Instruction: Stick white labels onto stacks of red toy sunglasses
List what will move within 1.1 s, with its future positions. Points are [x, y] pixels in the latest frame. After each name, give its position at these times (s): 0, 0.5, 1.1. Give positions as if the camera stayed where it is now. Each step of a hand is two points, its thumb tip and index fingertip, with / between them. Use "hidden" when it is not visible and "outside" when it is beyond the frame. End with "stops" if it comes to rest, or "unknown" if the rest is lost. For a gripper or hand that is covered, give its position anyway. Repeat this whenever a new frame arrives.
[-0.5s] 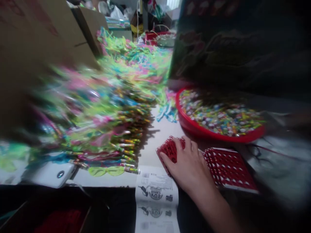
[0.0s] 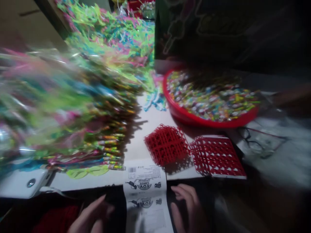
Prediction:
label strip with yellow backing: [146, 197] [138, 209] [130, 216]

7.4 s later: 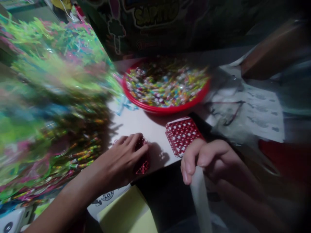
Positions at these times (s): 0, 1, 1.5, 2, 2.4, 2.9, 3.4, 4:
stack of red plastic lattice pieces: [141, 157] [119, 142] stops
white Toy Candy label: hidden [131, 206] [131, 194] [131, 184] [128, 168] [131, 158] stops

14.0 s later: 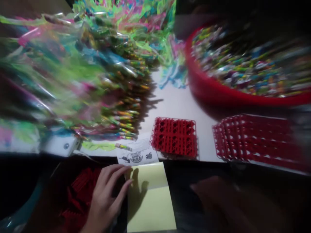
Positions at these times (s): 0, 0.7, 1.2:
label strip with yellow backing: [148, 189] [149, 193] [142, 180]
left hand: [127, 178]/[129, 170] [141, 188]/[142, 174] [127, 193]/[131, 183]
right hand: [196, 184]/[192, 174] [165, 179]/[160, 172] [148, 193]/[126, 184]

